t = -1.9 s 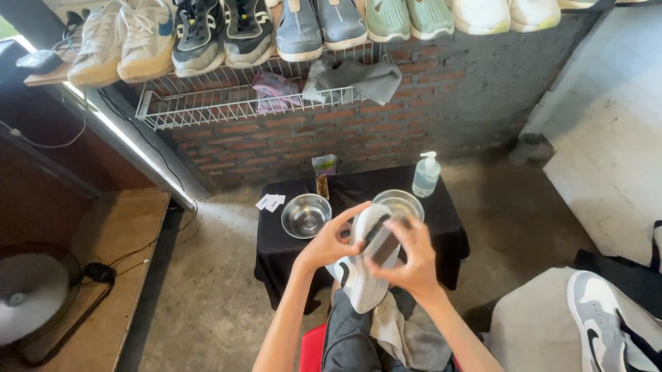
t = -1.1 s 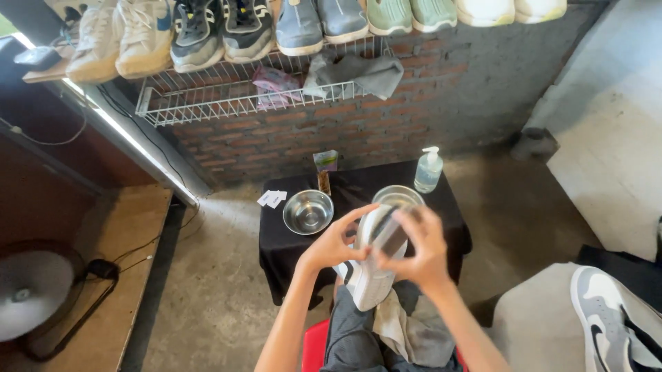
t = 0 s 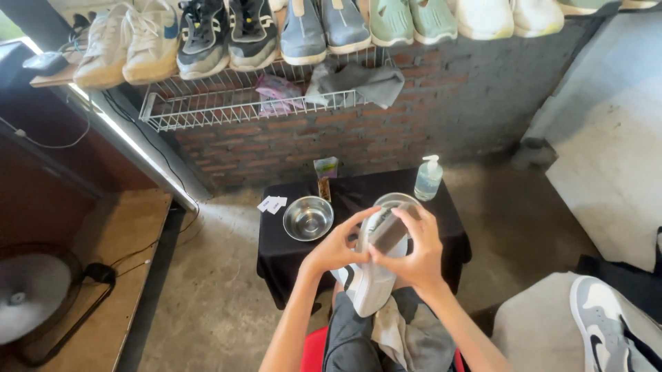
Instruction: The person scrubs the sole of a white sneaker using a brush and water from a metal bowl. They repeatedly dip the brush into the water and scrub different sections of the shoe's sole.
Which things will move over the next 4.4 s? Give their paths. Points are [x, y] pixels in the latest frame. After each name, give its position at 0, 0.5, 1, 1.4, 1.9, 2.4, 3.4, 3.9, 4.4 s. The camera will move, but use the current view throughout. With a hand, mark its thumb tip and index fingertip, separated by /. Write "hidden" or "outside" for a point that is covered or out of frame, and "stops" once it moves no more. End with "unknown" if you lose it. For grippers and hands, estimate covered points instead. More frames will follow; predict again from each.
white and grey sneaker: [370, 268] [371, 261] [371, 267] [373, 265] [372, 262] [370, 260] [363, 250] stops
dark scrubbing brush: [389, 231] [410, 225] [390, 233] [387, 232] [407, 225] [403, 225] [385, 253] [409, 233] [390, 253]
left hand: [371, 257]/[378, 207] [366, 254]/[371, 205] [371, 257]/[378, 209] [371, 256]/[376, 207] [370, 256]/[373, 206] [368, 251]/[369, 204] [358, 236]/[356, 191] [362, 241]/[360, 194] [365, 241]/[363, 193]
right hand: [369, 245]/[396, 212] [395, 229]/[421, 209] [372, 241]/[400, 216] [367, 240]/[393, 210] [392, 227]/[418, 208] [383, 232]/[413, 211] [369, 274]/[387, 240] [389, 243]/[416, 219] [372, 262]/[398, 239]

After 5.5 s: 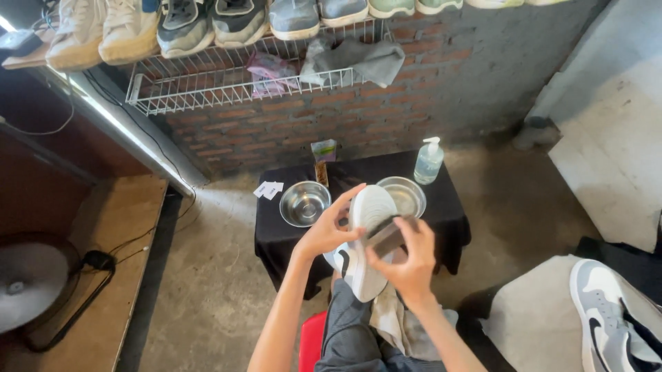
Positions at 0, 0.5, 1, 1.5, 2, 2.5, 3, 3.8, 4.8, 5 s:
white and grey sneaker: [365, 246] [364, 241] [362, 235] [359, 229] [353, 232] [352, 236] [359, 237] [363, 241] stops
dark scrubbing brush: [387, 237] [376, 245] [394, 227] [374, 229] [415, 188] [396, 199] [402, 195] [398, 192] [396, 196] [404, 173]
left hand: [367, 231]/[365, 180] [364, 226]/[360, 177] [352, 216]/[348, 170] [356, 205]/[344, 164] [339, 202]/[324, 170] [334, 206]/[317, 175] [349, 215]/[329, 173] [349, 214]/[337, 181] stops
right hand: [368, 245]/[397, 221] [356, 262]/[379, 232] [377, 238]/[402, 212] [352, 241]/[375, 208] [398, 191]/[421, 177] [383, 207]/[400, 190] [388, 199]/[410, 186] [383, 199]/[403, 182] [381, 203]/[402, 186] [388, 175]/[413, 159]

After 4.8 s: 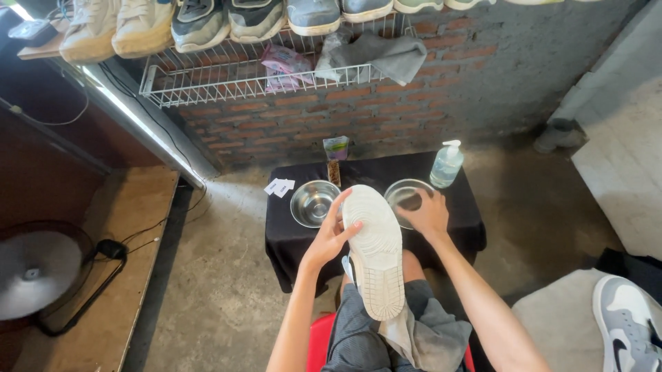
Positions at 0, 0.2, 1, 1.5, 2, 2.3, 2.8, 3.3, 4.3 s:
white and grey sneaker: [374, 252] [375, 252] [377, 252] [380, 255] [386, 256] [386, 261] stops
dark scrubbing brush: [410, 202] [420, 179] [427, 185] [432, 200] [427, 246] [429, 247] [395, 261] [411, 251] [402, 258]
left hand: [361, 224]/[349, 188] [359, 224]/[347, 189] [362, 224]/[352, 190] [365, 228]/[358, 193] [375, 227]/[370, 192] [379, 233]/[371, 194] [383, 238]/[374, 195] [385, 240]/[375, 197] [381, 243]/[373, 202]
right hand: [395, 208]/[417, 191] [404, 181]/[430, 165] [410, 189]/[438, 174] [414, 200]/[438, 189] [409, 260]/[434, 233] [405, 253]/[435, 233] [373, 262]/[399, 242] [388, 252]/[414, 234] [379, 262]/[406, 242]

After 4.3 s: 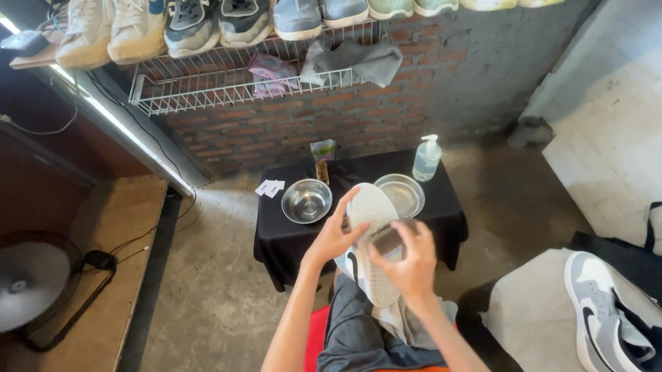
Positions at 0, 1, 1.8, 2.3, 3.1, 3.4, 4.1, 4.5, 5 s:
dark scrubbing brush: [388, 239] [410, 230] [393, 244] [390, 246] [413, 218] [414, 218] [402, 248] [419, 225] [415, 230]
right hand: [367, 244]/[391, 224] [391, 233]/[416, 217] [374, 254]/[393, 229] [367, 255]/[388, 228] [397, 240]/[407, 207] [397, 239]/[405, 205] [390, 271]/[391, 239] [406, 246]/[414, 214] [400, 253]/[406, 220]

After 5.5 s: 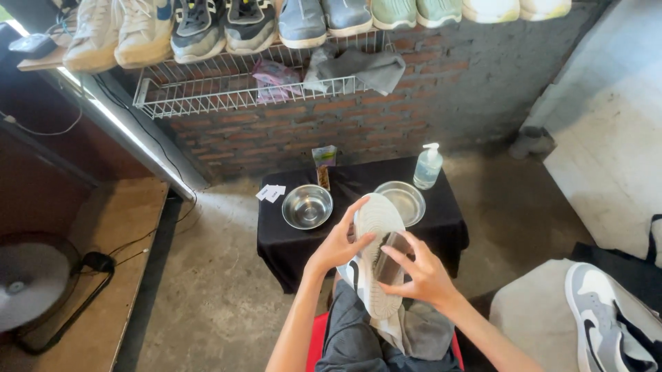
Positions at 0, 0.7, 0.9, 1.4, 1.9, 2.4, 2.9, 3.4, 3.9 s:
dark scrubbing brush: [391, 260] [413, 236] [400, 243] [419, 240] [419, 241] [420, 242] [428, 245] [419, 246] [425, 243]
right hand: [377, 280]/[385, 247] [392, 242]/[419, 224] [380, 246]/[408, 230] [400, 239]/[428, 226] [398, 238]/[425, 226] [397, 244]/[427, 231] [410, 242]/[439, 232] [402, 246]/[426, 233] [408, 242]/[434, 230]

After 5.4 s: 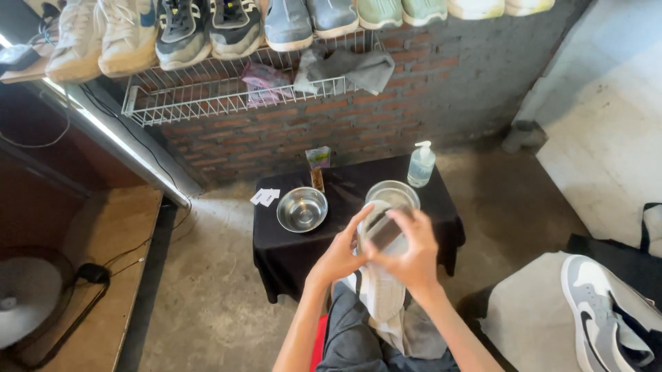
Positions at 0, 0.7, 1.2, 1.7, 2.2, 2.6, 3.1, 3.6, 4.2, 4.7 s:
dark scrubbing brush: [384, 230] [396, 215] [383, 226] [393, 210] [405, 204] [395, 214] [399, 202] [390, 230] [392, 222] [391, 237]
left hand: [376, 256]/[373, 206] [376, 251]/[370, 206] [382, 254]/[377, 202] [378, 253]/[373, 202] [377, 252]/[370, 205] [385, 253]/[379, 200] [386, 257]/[371, 197] stops
right hand: [361, 243]/[388, 213] [378, 229]/[397, 195] [363, 246]/[381, 206] [374, 222]/[394, 191] [385, 215]/[406, 187] [375, 220]/[398, 194] [381, 225]/[394, 186] [373, 257]/[373, 218] [382, 254]/[372, 213] [381, 266]/[376, 227]

